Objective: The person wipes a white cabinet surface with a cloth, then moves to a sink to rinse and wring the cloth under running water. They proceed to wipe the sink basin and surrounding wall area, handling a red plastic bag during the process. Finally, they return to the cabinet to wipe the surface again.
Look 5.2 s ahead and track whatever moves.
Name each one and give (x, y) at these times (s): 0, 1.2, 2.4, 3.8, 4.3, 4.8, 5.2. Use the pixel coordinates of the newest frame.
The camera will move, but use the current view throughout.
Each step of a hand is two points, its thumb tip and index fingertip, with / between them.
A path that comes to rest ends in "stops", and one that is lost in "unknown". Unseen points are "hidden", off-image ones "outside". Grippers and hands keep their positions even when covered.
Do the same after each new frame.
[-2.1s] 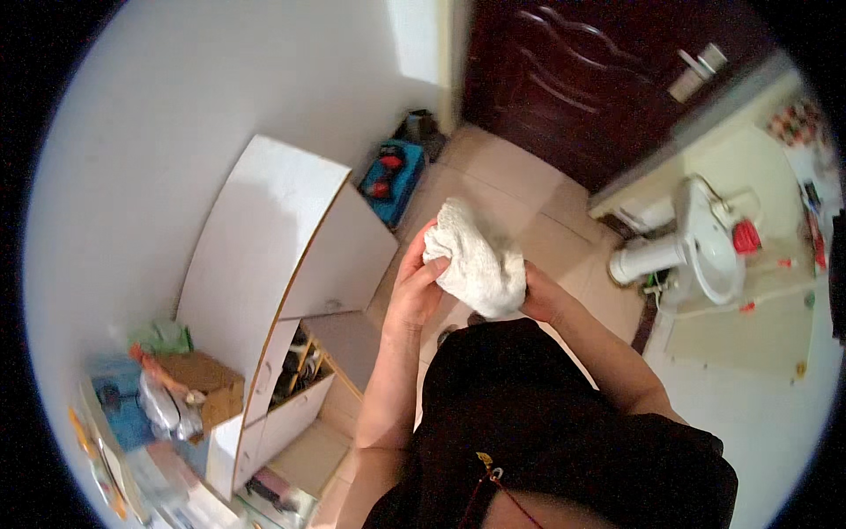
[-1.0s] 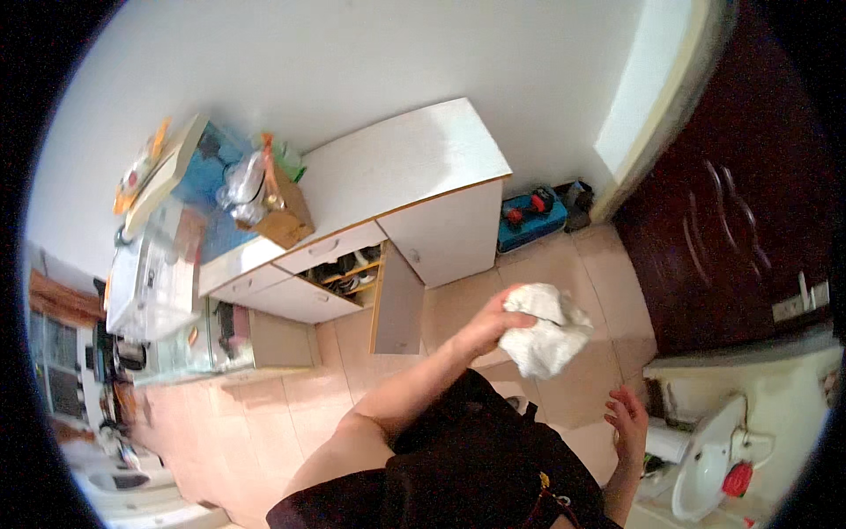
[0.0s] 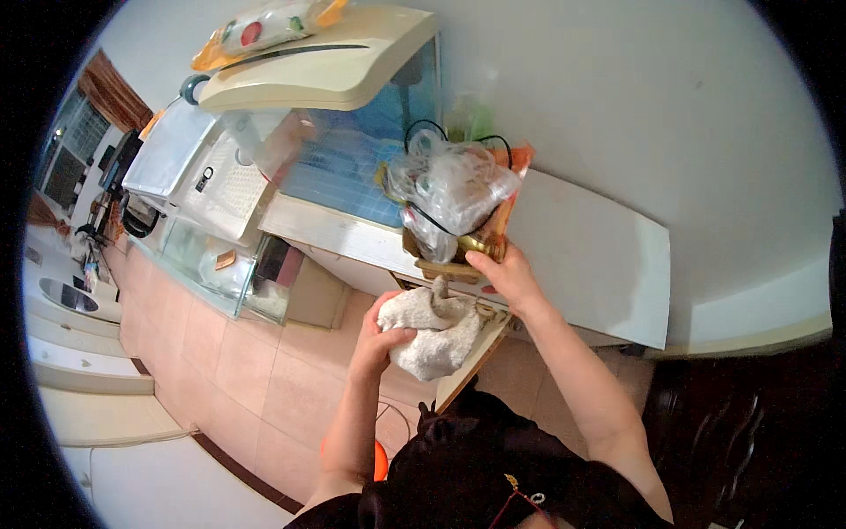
white cloth: (431, 331) (430, 232) (442, 243) (447, 242) (449, 188) (502, 194) (441, 245)
cardboard box stuffed with plastic bags: (456, 205) (599, 266) (606, 236) stops
small green sachet: hidden (466, 180) (466, 180) (481, 211) (527, 248) stops
left hand: (412, 331)/(411, 293) (474, 234)/(472, 213) (450, 265)/(446, 246) (458, 274)/(456, 252) (469, 222)/(464, 188) (513, 216)/(521, 189) (450, 273)/(458, 242)
right hand: (472, 252)/(483, 237) (622, 313)/(626, 299) (513, 282)/(511, 278) (492, 218)/(495, 211) (531, 260)/(535, 256) (530, 260)/(533, 256) (536, 258)/(542, 254)

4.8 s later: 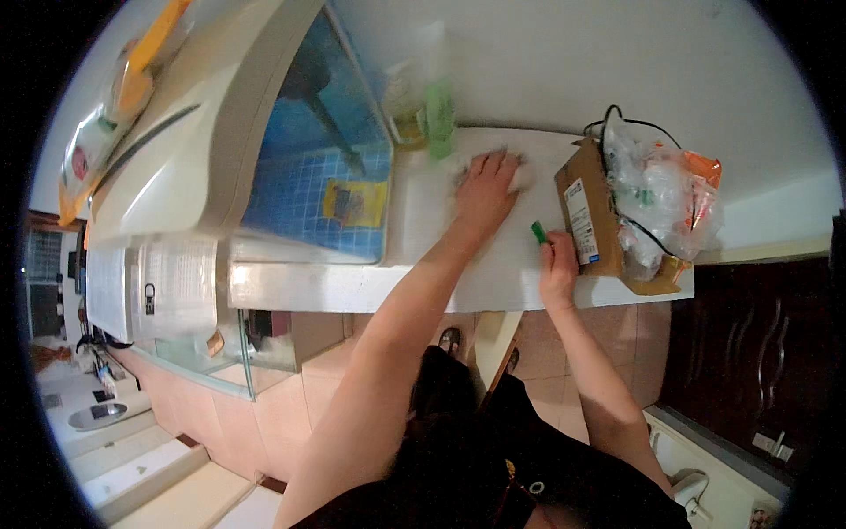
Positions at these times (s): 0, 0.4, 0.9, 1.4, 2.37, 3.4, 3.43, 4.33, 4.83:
white cloth: (494, 169) (441, 260) (277, 285) (419, 271) (272, 275) (253, 282) (251, 285) (243, 269) (255, 298)
left hand: (514, 192)/(516, 159) (461, 286)/(461, 252) (282, 289)/(268, 274) (430, 300)/(421, 274) (284, 276)/(276, 261) (269, 279)/(253, 267) (280, 283)/(263, 270) (264, 266)/(245, 258) (238, 286)/(230, 274)
right hand: (547, 242)/(549, 235) (553, 236)/(558, 228) (560, 235)/(562, 228) (556, 232)/(561, 223) (565, 232)/(568, 223) (564, 230)/(567, 222) (562, 230)/(566, 222) (563, 223)/(568, 217) (559, 228)/(560, 222)

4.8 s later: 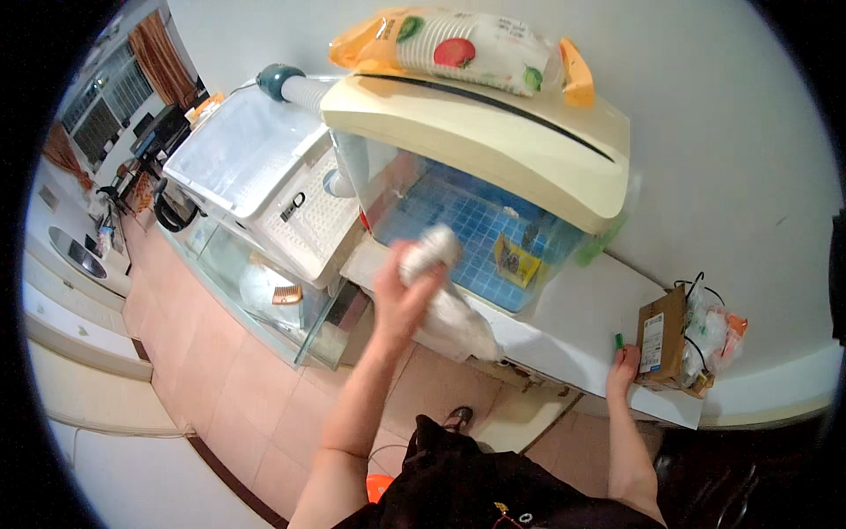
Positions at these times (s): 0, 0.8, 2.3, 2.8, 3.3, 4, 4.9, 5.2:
white cloth: (443, 284) (513, 151) (645, 334) (562, 339) (485, 388) (496, 393) (571, 445) (631, 493)
cardboard box stuffed with plastic bags: (682, 339) (682, 339) (682, 339) (682, 339) (682, 339) (676, 337) (622, 274) (622, 274)
small green sachet: (619, 343) (617, 341) hidden (593, 359) (552, 295) stops
left hand: (436, 266)/(429, 252) (588, 185)/(583, 164) (636, 278)/(645, 277) (585, 347)/(588, 308) (501, 355)/(515, 365) (525, 381)/(537, 383) (587, 422)/(595, 431) (653, 476)/(651, 488)
right hand: (623, 348)/(625, 344) (618, 346)/(622, 340) (617, 339)/(619, 339) (589, 359)/(587, 349) (558, 318)/(565, 303) (656, 385)/(674, 377) (613, 408)/(621, 388) (633, 506)/(621, 489)

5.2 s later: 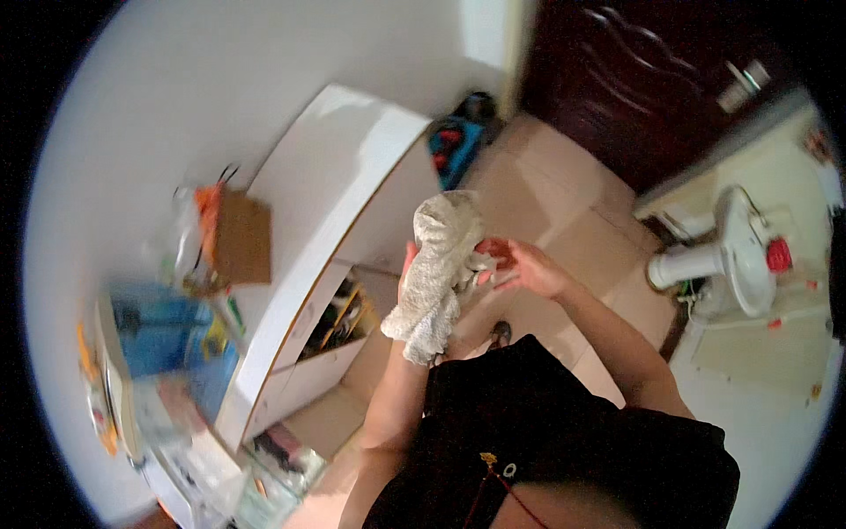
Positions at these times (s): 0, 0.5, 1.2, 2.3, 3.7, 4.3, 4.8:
white cloth: (439, 271) (600, 255) (655, 229) (754, 259) (752, 257) (743, 266) (739, 247)
left hand: (416, 239)/(459, 225) (605, 242)/(611, 208) (653, 201)/(646, 208) (757, 218)/(751, 220) (753, 264)/(758, 254) (745, 264)/(747, 259) (752, 241)/(745, 237)
right hand: (504, 238)/(484, 240) (609, 252)/(597, 242) (674, 228)/(673, 235) (760, 259)/(762, 257) (758, 267)/(753, 250) (744, 267)/(738, 257) (732, 242)/(741, 249)

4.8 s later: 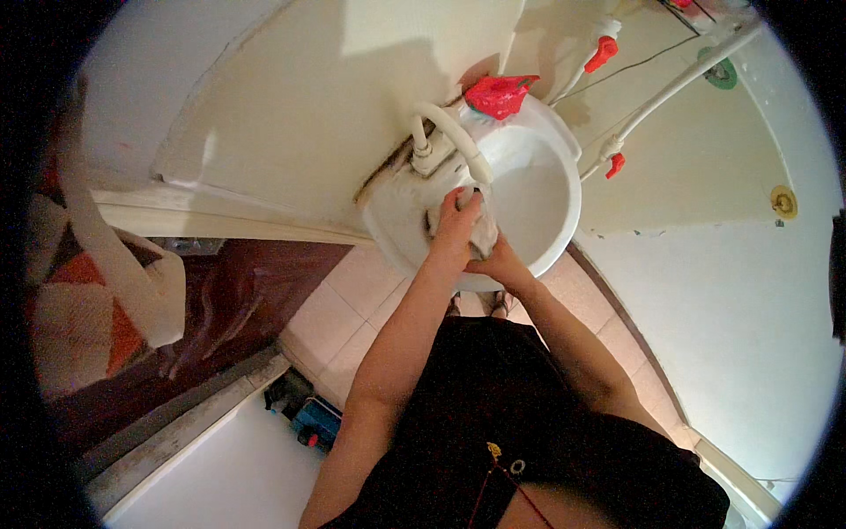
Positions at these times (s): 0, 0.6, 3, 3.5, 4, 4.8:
white cloth: (476, 227) (478, 238) (470, 240) (496, 234) (482, 237) (520, 229)
left hand: (473, 192)/(462, 182) (454, 205)/(477, 212) (457, 199)/(453, 199) (497, 227)/(488, 219) (453, 197)/(468, 205) (522, 240)/(507, 216)
right hand: (465, 257)/(479, 209) (488, 237)/(481, 228) (487, 208)/(473, 210) (518, 203)/(493, 202) (501, 207)/(484, 205) (516, 218)/(491, 217)

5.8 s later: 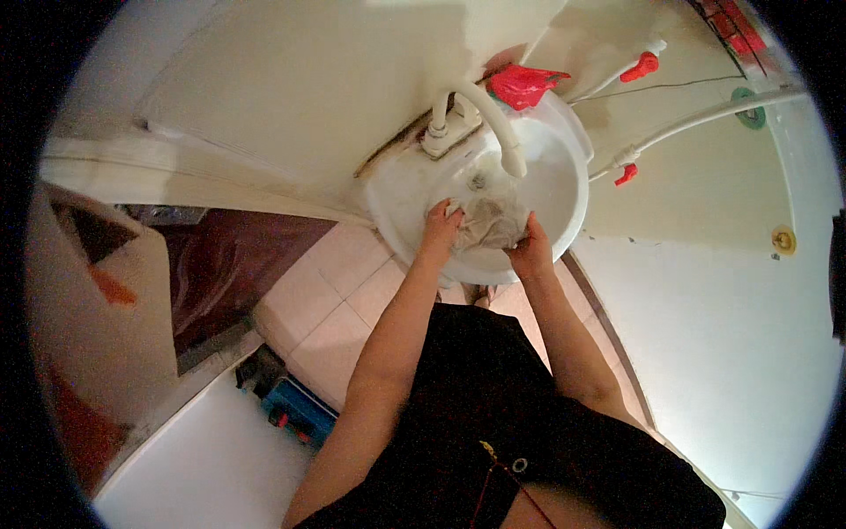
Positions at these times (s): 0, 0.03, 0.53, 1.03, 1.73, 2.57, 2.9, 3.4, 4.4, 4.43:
white cloth: (488, 221) (488, 220) (497, 233) (504, 236) (510, 230) (503, 221) (484, 221) (506, 203) (487, 200) (495, 208)
left hand: (462, 206)/(452, 194) (462, 208)/(448, 192) (471, 234)/(468, 208) (515, 254)/(510, 236) (522, 237)/(516, 214) (516, 227)/(507, 210) (470, 185)/(475, 190) (519, 201)/(506, 190) (506, 210)/(498, 190) (511, 217)/(505, 196)
right hand: (532, 208)/(513, 201) (533, 207)/(512, 200) (523, 220)/(503, 211) (507, 212)/(486, 204) (507, 220)/(494, 206) (504, 212)/(486, 206) (501, 199)/(485, 197) (498, 211)/(497, 201) (515, 180)/(478, 180) (519, 180)/(481, 178)

